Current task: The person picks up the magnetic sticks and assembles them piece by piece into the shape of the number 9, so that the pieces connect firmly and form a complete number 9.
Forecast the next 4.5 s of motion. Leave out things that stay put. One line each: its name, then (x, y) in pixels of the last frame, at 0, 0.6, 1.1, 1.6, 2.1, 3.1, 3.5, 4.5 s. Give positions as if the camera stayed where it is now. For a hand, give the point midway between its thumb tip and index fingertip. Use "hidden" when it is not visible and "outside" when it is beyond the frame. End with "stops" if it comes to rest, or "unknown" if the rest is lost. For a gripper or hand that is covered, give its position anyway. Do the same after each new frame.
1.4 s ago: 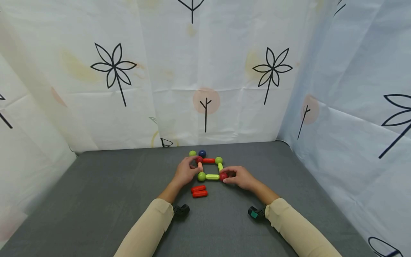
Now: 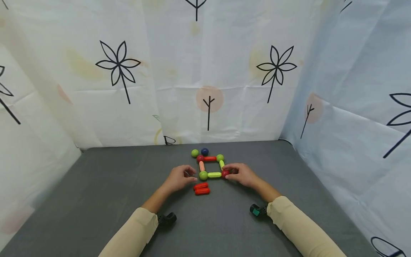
red magnetic stick: (201, 186) (202, 186) (202, 186) (205, 179) (215, 176) (223, 183) (227, 186) (225, 186)
left hand: (195, 178) (197, 186) (197, 187) (201, 180) (213, 178) (223, 187) (226, 188) (204, 167)

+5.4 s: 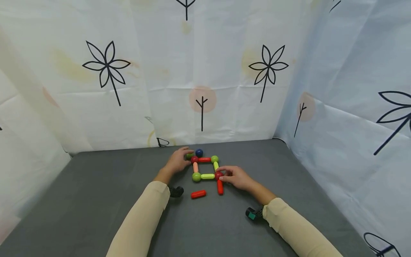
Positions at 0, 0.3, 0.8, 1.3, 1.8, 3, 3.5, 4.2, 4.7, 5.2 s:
green magnetic ball: (189, 156) (187, 156) (189, 155) (194, 161) (203, 176) (216, 195) stops
left hand: (191, 157) (189, 157) (189, 156) (195, 163) (203, 177) (216, 189) (216, 190) (214, 190) (204, 195) (197, 198)

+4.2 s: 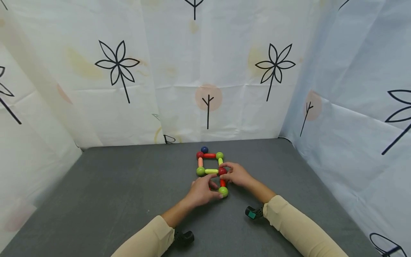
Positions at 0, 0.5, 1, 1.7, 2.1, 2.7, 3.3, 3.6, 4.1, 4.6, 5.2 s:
red magnetic stick: (204, 190) (204, 190) (203, 190) (207, 191) (212, 191) stops
left hand: (219, 186) (210, 191) (203, 194) (206, 194) (210, 194) (209, 194) (209, 194) (209, 194) (211, 187) (210, 158) (209, 156)
right hand: (218, 173) (219, 172) (218, 173) (218, 173) (219, 172) (220, 173) (219, 189) (220, 191) stops

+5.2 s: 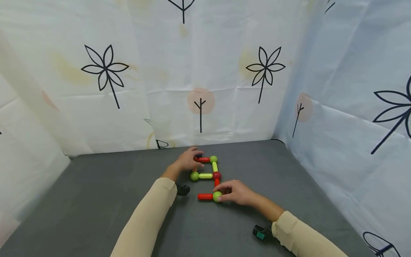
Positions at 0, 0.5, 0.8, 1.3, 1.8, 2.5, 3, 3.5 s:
blue magnetic ball: (198, 152) (198, 150) (198, 149) (194, 150) (192, 162) (191, 189) stops
left hand: (203, 160) (203, 160) (203, 154) (196, 151) (193, 164) (192, 191) (194, 196) (190, 174)

